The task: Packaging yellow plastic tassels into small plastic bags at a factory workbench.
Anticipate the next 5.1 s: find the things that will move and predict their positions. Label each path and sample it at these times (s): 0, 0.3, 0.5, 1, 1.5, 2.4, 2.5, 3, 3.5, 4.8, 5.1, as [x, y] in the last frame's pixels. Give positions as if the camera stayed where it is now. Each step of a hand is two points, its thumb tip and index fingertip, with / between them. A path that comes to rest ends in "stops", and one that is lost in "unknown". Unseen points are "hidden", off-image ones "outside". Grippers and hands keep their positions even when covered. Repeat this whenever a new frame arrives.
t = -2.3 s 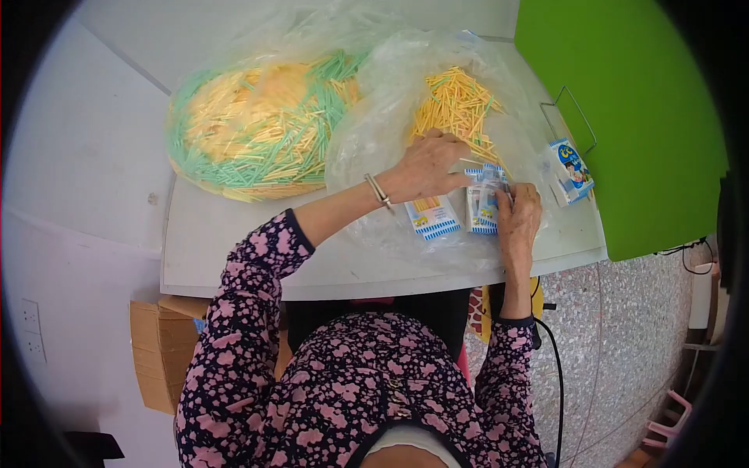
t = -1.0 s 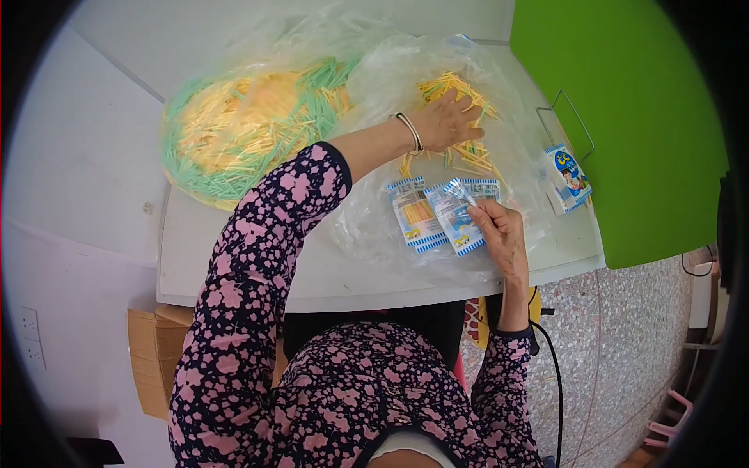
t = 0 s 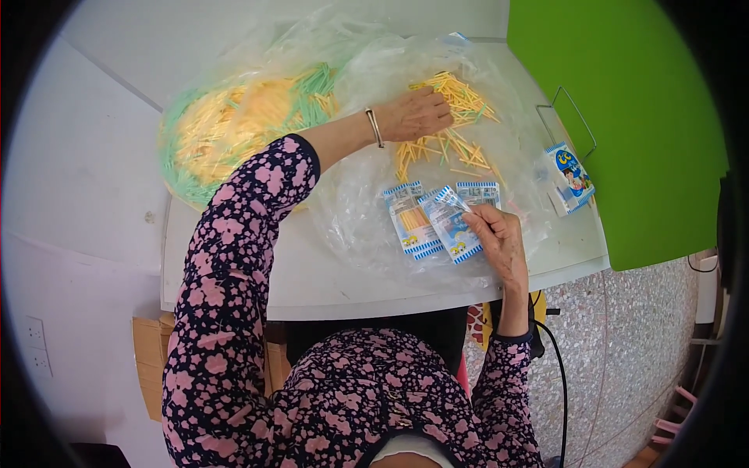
small blue-and-white plastic bag: [452, 225] [453, 225] [452, 225] [452, 226] [453, 225] [494, 179] [513, 158] [491, 121] [488, 114] [475, 154] [478, 159]
bunch of yellow plastic tassels: hidden hidden hidden hidden hidden [450, 80] [448, 71] [460, 128] [457, 130] [437, 80] [449, 95]
left hand: [433, 128]/[439, 123] [424, 127]/[438, 114] [429, 139]/[449, 119] [434, 119]/[439, 103] [445, 118]/[434, 100] [449, 92]/[446, 88] [453, 86]/[452, 85] [465, 106]/[469, 105] [465, 113]/[464, 101] [445, 62]/[458, 75] [462, 84]/[477, 104]
right hand: [466, 219]/[469, 217] [467, 220]/[470, 218] [467, 219]/[467, 216] [467, 219]/[467, 218] [467, 220]/[469, 219] [499, 186]/[492, 195] [518, 168]/[509, 169] [491, 123]/[476, 114] [490, 120]/[474, 111] [488, 154]/[480, 158] [492, 157]/[482, 161]

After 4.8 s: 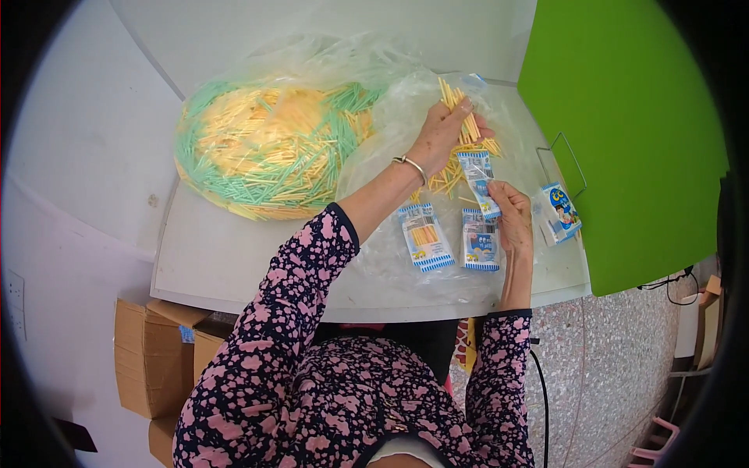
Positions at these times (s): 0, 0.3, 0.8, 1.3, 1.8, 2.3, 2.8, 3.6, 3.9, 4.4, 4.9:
small blue-and-white plastic bag: [481, 184] [483, 188] [484, 191] [483, 181] [477, 182] [463, 205] [415, 226] stops
small blue-and-white plastic bag: [480, 240] [480, 240] [480, 240] [480, 240] [480, 240] [480, 240] [480, 240] [490, 232] [489, 225] [485, 220] [477, 218]
bunch of yellow plastic tassels: [460, 116] [469, 130] [475, 155] [482, 174] [477, 193] [462, 214] [416, 226] stops
left hand: [468, 101]/[476, 114] [480, 122]/[489, 140] [488, 141]/[494, 156] [475, 129]/[481, 131] [481, 162]/[486, 147] [472, 199]/[480, 184] [455, 220]/[453, 198] [479, 223]/[481, 197] [489, 214]/[487, 206] [479, 201]/[474, 198] [471, 134]/[472, 128]
right hand: [492, 185]/[484, 188] [496, 188]/[486, 191] [495, 190]/[485, 189] [495, 185]/[487, 178] [481, 193]/[473, 185] [465, 216]/[457, 214] [486, 233]/[501, 234] [493, 230]/[503, 226] [496, 220]/[501, 218] [491, 217]/[485, 221] [478, 224]/[479, 234]

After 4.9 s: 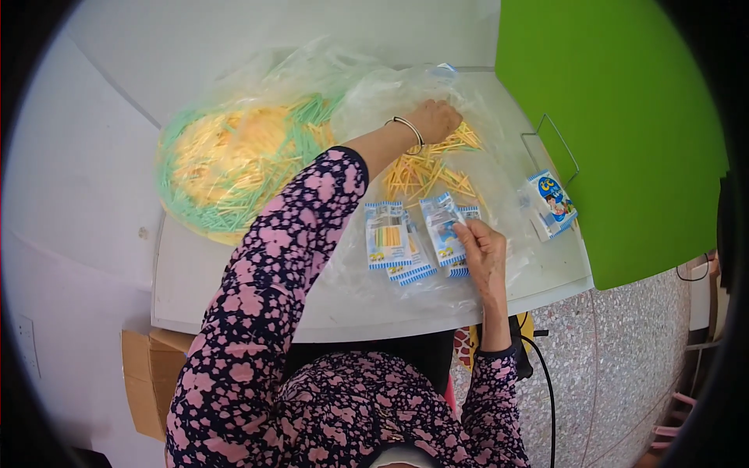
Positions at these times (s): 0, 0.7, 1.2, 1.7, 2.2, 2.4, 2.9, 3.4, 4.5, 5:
small blue-and-white plastic bag: [445, 229] [448, 229] [446, 229] [447, 227] [487, 176] [479, 165] [480, 153] [471, 147] [453, 197] [454, 203]
bunch of yellow plastic tassels: hidden hidden hidden hidden [445, 119] [437, 125] [433, 112] [441, 135] [428, 119] [433, 131]
left hand: [449, 128]/[451, 122] [441, 126]/[447, 119] [437, 133]/[442, 130] [449, 138]/[448, 130] [445, 129]/[448, 134] [444, 136]/[445, 139] [447, 120]/[455, 128] [460, 138]/[463, 133] [427, 92]/[447, 110] [441, 110]/[458, 130]
right hand: [460, 227]/[464, 237] [454, 233]/[457, 235] [453, 231]/[458, 233] [457, 226]/[461, 233] [494, 180]/[483, 189] [488, 168]/[479, 175] [482, 158]/[473, 155] [469, 147]/[459, 135] [467, 193]/[457, 197] [468, 197]/[455, 199]

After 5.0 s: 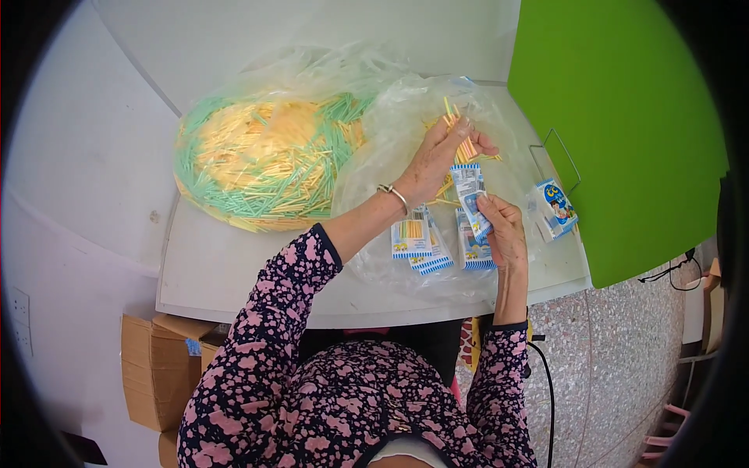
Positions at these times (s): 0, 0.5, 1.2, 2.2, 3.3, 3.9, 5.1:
small blue-and-white plastic bag: [473, 200] [472, 199] [466, 194] [404, 231] stops
small blue-and-white plastic bag: [476, 246] [476, 246] [476, 246] [476, 246] [467, 224] [457, 222] [456, 222]
bunch of yellow plastic tassels: [460, 135] [469, 165] [462, 203] [404, 232] stops
left hand: [466, 117]/[478, 136] [475, 165]/[480, 159] [464, 183]/[472, 157] [440, 216]/[437, 194] [469, 208]/[461, 199] [437, 145]/[444, 139] [426, 163]/[428, 156]
right hand: [483, 197]/[470, 199] [484, 200]/[473, 197] [474, 199]/[465, 192] [479, 229]/[494, 227] [474, 222]/[470, 227] [468, 224]/[475, 239] [466, 226]/[472, 234]

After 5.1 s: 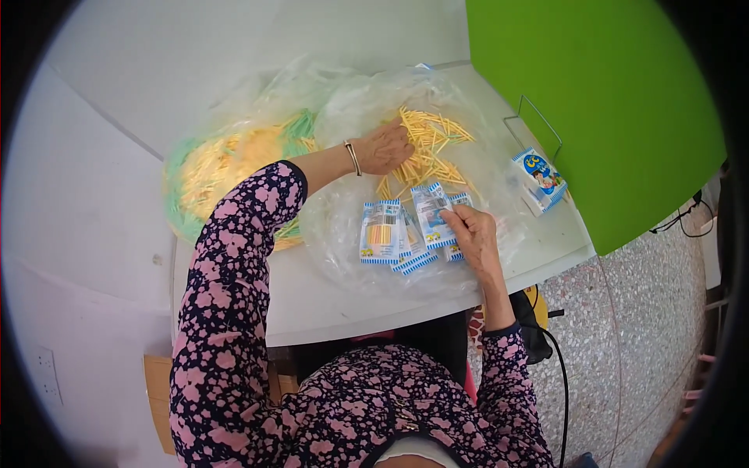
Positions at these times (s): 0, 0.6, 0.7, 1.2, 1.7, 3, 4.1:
small blue-and-white plastic bag: [434, 215] [470, 146] [458, 128] [413, 114] [471, 137] [453, 103] [441, 188]
bunch of yellow plastic tassels: hidden [414, 165] [418, 170] [416, 172] [414, 146] [413, 165] [398, 119]
left hand: [400, 159]/[401, 153] [424, 150]/[429, 164] [427, 155]/[432, 169] [429, 155]/[433, 163] [423, 142]/[426, 152] [427, 168]/[426, 180] [412, 107]/[426, 121]
right hand: [446, 216]/[455, 224] [476, 151]/[468, 151] [464, 130]/[458, 131] [425, 111]/[422, 114] [478, 139]/[473, 137] [462, 105]/[448, 102] [449, 180]/[443, 188]

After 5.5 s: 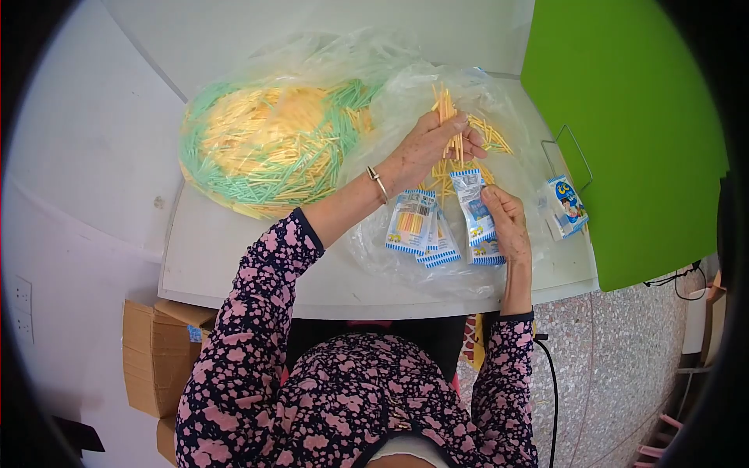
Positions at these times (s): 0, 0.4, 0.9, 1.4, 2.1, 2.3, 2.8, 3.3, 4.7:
small blue-and-white plastic bag: [475, 206] [473, 206] [475, 190] [473, 189] [468, 199] [471, 206] [471, 210] [470, 199] [468, 166]
bunch of yellow plastic tassels: [451, 126] [452, 134] [456, 148] [437, 122] [461, 137] [459, 137] [457, 137] [458, 135] [469, 171]
left hand: [466, 115]/[476, 134] [467, 123]/[477, 142] [470, 155]/[470, 161] [451, 110]/[463, 125] [479, 137]/[489, 158] [476, 132]/[485, 153] [472, 130]/[483, 143] [473, 138]/[485, 151] [464, 165]/[459, 120]
right hand: [482, 193]/[476, 204] [481, 191]/[473, 189] [485, 177]/[481, 177] [484, 188]/[476, 196] [477, 199]/[468, 202] [478, 202]/[469, 205] [478, 207]/[470, 208] [478, 197]/[468, 199] [480, 169]/[472, 159]

